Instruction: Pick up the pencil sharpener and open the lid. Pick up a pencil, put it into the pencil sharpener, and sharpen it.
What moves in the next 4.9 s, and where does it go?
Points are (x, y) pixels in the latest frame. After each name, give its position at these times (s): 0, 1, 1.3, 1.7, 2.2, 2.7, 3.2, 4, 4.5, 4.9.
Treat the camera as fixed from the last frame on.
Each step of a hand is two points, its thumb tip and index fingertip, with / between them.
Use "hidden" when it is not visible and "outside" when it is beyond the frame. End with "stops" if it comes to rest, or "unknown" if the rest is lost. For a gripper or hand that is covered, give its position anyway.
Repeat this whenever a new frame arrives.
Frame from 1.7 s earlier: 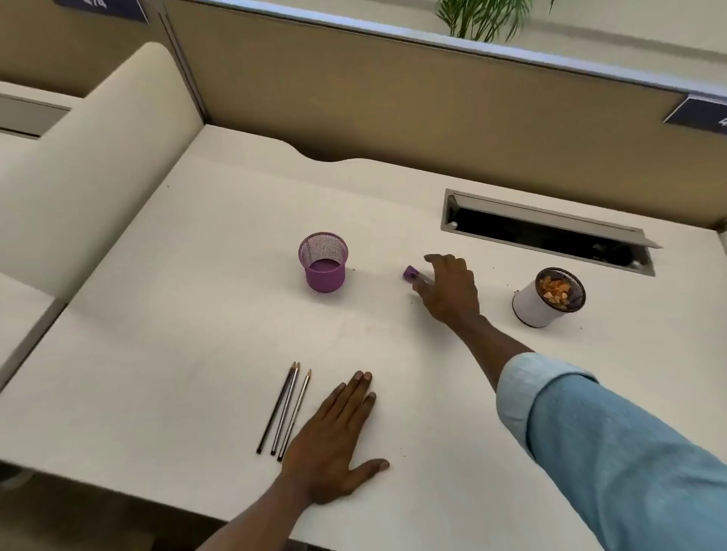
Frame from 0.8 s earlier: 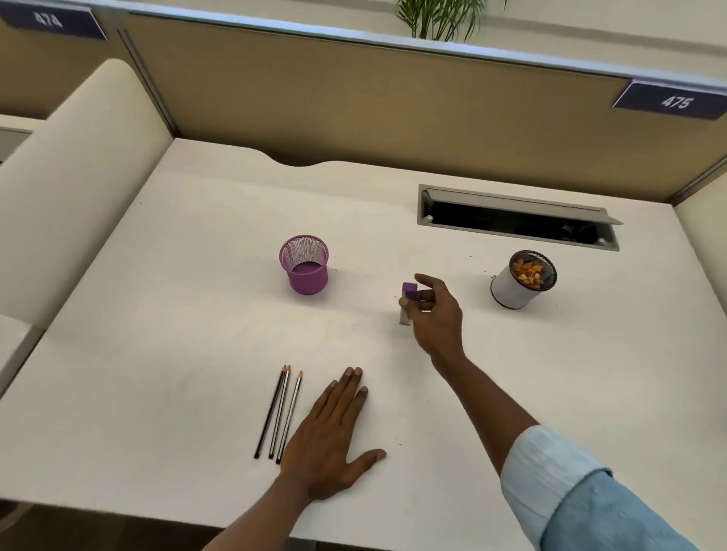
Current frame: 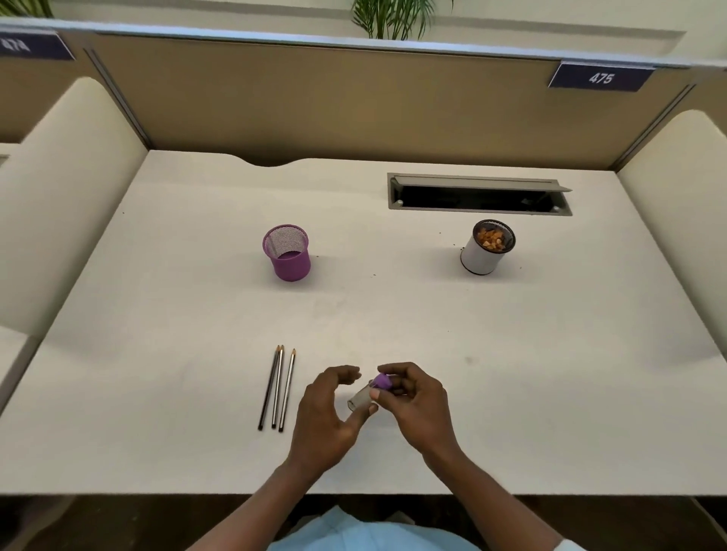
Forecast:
clear pencil sharpener with purple lid: (368, 393) (352, 400) (325, 392) (271, 404) (271, 403) (297, 391) (330, 382) (347, 388) stops
black and silver striped pencil: (287, 391) (287, 391) (287, 391) (287, 391) (308, 390) (345, 379) (381, 365) (385, 377) (389, 380) (386, 389)
left hand: (374, 403)/(357, 372) (347, 410)/(349, 392) (323, 407)/(319, 385) (274, 421)/(266, 402) (276, 419)/(265, 400) (299, 404)/(292, 388) (327, 397)/(324, 376) (344, 401)/(344, 380) (336, 394)/(341, 374) (333, 400)/(339, 383)
right hand: (374, 393)/(380, 371) (383, 371)/(367, 374) (355, 361)/(346, 369) (290, 369)/(307, 365) (310, 363)/(317, 364) (344, 365)/(346, 366) (372, 369)/(370, 363) (383, 376)/(378, 374) (393, 386)/(395, 380) (389, 385)/(392, 388)

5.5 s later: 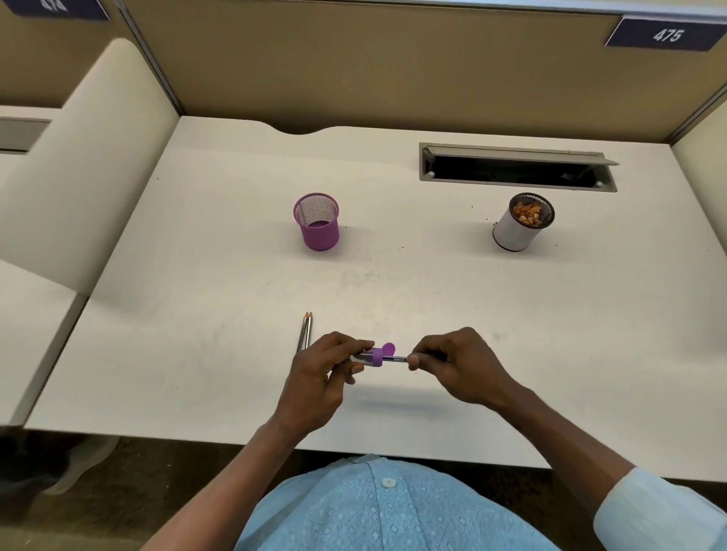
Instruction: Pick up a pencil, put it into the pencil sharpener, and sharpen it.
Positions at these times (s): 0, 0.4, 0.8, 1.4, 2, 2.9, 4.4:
clear pencil sharpener with purple lid: (367, 357) (365, 354) (359, 358) (361, 351) (360, 339) (366, 353) (364, 343)
black and silver striped pencil: (406, 360) (404, 355) (405, 358) (404, 352) (404, 340) (400, 358) (409, 346)
left hand: (347, 359)/(366, 339) (349, 360)/(364, 339) (345, 364)/(359, 343) (349, 355)/(362, 338) (347, 343)/(360, 325) (348, 356)/(367, 338) (352, 349)/(366, 331)
right hand: (410, 351)/(414, 361) (408, 355)/(411, 357) (400, 359)/(403, 358) (403, 355)/(405, 352) (403, 340)/(406, 338) (406, 354)/(408, 369) (408, 347)/(412, 342)

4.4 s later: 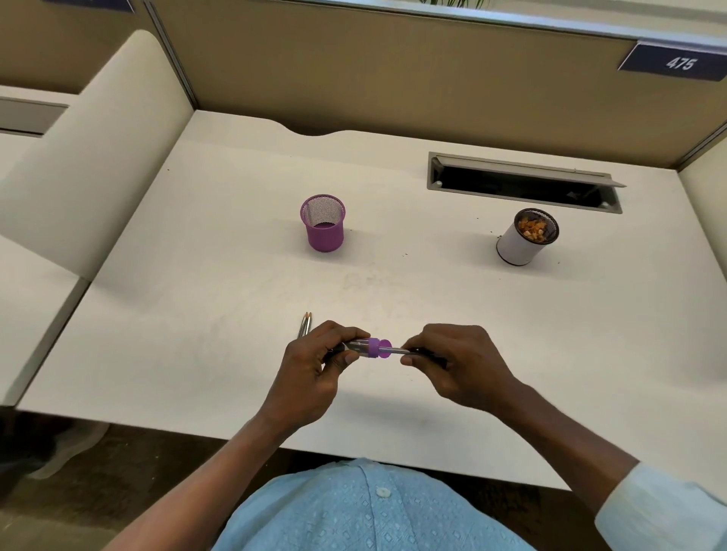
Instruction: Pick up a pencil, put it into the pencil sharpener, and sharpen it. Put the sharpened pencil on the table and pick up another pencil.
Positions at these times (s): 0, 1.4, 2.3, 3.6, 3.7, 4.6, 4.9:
clear pencil sharpener with purple lid: (362, 347) (370, 347) (375, 347) (345, 357) (346, 357) (349, 371) (342, 377)
black and silver striped pencil: (407, 352) (411, 356) (407, 358) (483, 332) (485, 331) (475, 320) (472, 314)
left hand: (350, 351)/(365, 335) (356, 352)/(373, 337) (356, 348)/(375, 330) (344, 365)/(350, 346) (345, 366)/(351, 347) (347, 378)/(353, 362) (340, 385)/(346, 367)
right hand: (406, 353)/(411, 349) (408, 355)/(413, 360) (410, 349)/(420, 375) (476, 324)/(475, 325) (481, 321)/(481, 321) (475, 324)/(476, 327) (462, 324)/(466, 324)

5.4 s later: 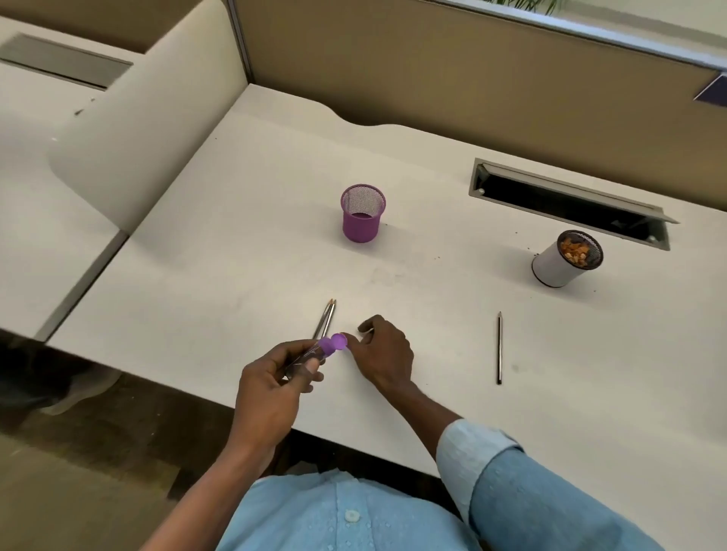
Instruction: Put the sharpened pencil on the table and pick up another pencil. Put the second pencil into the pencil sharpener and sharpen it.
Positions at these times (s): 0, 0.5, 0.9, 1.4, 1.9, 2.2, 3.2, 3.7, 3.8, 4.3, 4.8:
clear pencil sharpener with purple lid: (314, 354) (293, 361) (316, 352) (342, 344) (380, 342) (389, 342) (385, 344) (386, 346) (385, 344) (384, 352) (391, 365)
black and silver striped pencil: (327, 325) (327, 325) (359, 327) (410, 333) (456, 351) (467, 352) (438, 350) (438, 351) (448, 350) (443, 362) (435, 380)
left hand: (314, 360)/(319, 343) (292, 369)/(296, 350) (316, 357)/(322, 339) (341, 350)/(348, 333) (374, 351)/(387, 333) (381, 351)/(396, 334) (368, 345)/(389, 333) (369, 346)/(389, 335) (372, 342)/(390, 333) (370, 352)/(389, 343) (373, 361)/(398, 351)
right hand: (343, 332)/(361, 331) (323, 326)/(345, 324) (362, 333)/(365, 338) (412, 340)/(410, 341) (442, 361)/(448, 359) (447, 362)/(455, 360) (427, 360)/(432, 362) (425, 356)/(427, 363) (428, 359)/(435, 357) (421, 371)/(429, 368) (426, 378)/(427, 401)

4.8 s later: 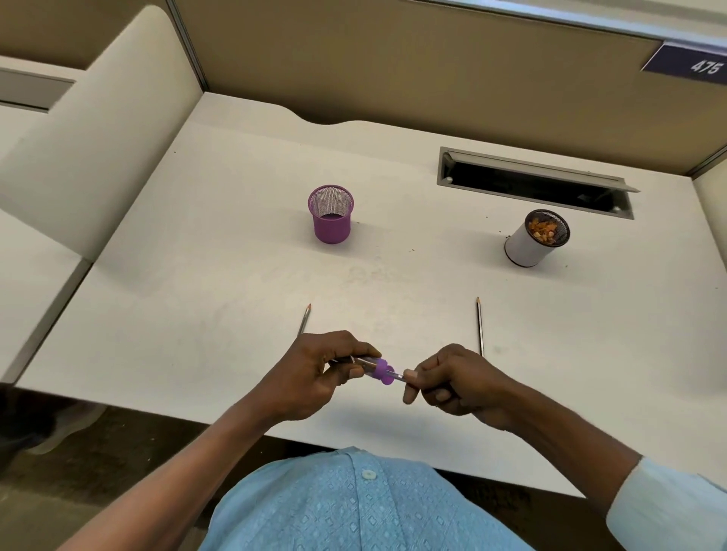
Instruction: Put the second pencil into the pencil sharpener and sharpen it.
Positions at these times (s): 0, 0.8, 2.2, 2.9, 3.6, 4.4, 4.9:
clear pencil sharpener with purple lid: (370, 366) (365, 361) (368, 358) (370, 355) (370, 347) (373, 352) (375, 364)
black and silver striped pencil: (404, 379) (412, 372) (409, 362) (406, 362) (411, 353) (406, 360) (418, 381)
left hand: (352, 363)/(376, 351) (350, 360)/(369, 350) (356, 357)/(372, 346) (358, 355)/(376, 343) (356, 347)/(373, 337) (358, 352)/(376, 339) (358, 364)/(381, 348)
right hand: (405, 374)/(409, 397) (404, 376)/(411, 372) (409, 365)/(415, 366) (408, 355)/(415, 367) (414, 350)/(422, 356) (409, 354)/(416, 367) (412, 373)/(417, 400)

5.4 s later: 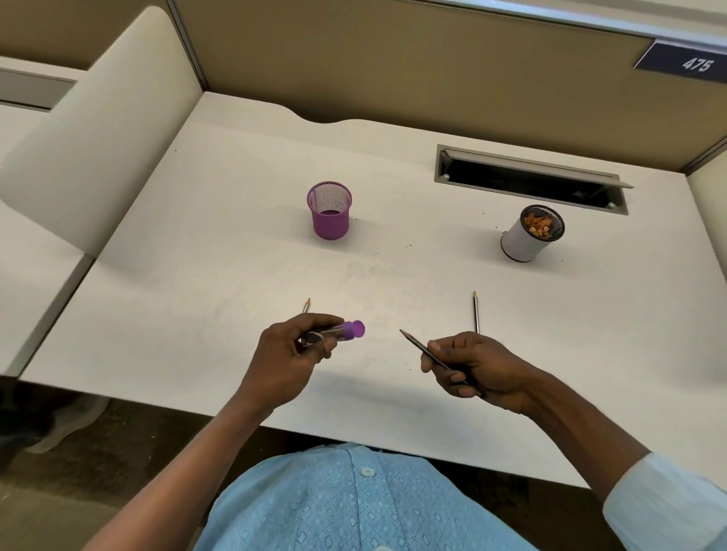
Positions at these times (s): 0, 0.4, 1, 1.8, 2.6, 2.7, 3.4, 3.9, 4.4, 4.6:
clear pencil sharpener with purple lid: (335, 333) (351, 344) (357, 342) (363, 355) (368, 350) (369, 346) (374, 332) (371, 336) (375, 347) (377, 342)
black and silver striped pencil: (432, 356) (419, 352) (412, 346) (406, 362) (413, 357) (413, 352) (417, 336) (420, 342) (419, 354) (421, 346)
left hand: (329, 342)/(339, 322) (346, 353)/(357, 333) (350, 352)/(363, 332) (352, 357)/(367, 345) (360, 347)/(372, 341) (361, 344)/(374, 338) (367, 329)/(380, 326) (363, 333)/(377, 328) (366, 346)/(382, 340) (371, 338)/(384, 336)
right hand: (428, 347)/(422, 373) (417, 341)/(406, 353) (415, 348)/(406, 342) (408, 351)/(409, 370) (408, 358)/(416, 355) (408, 352)/(414, 353) (415, 333)/(424, 334) (411, 348)/(418, 343) (410, 358)/(415, 357) (419, 345)/(423, 346)

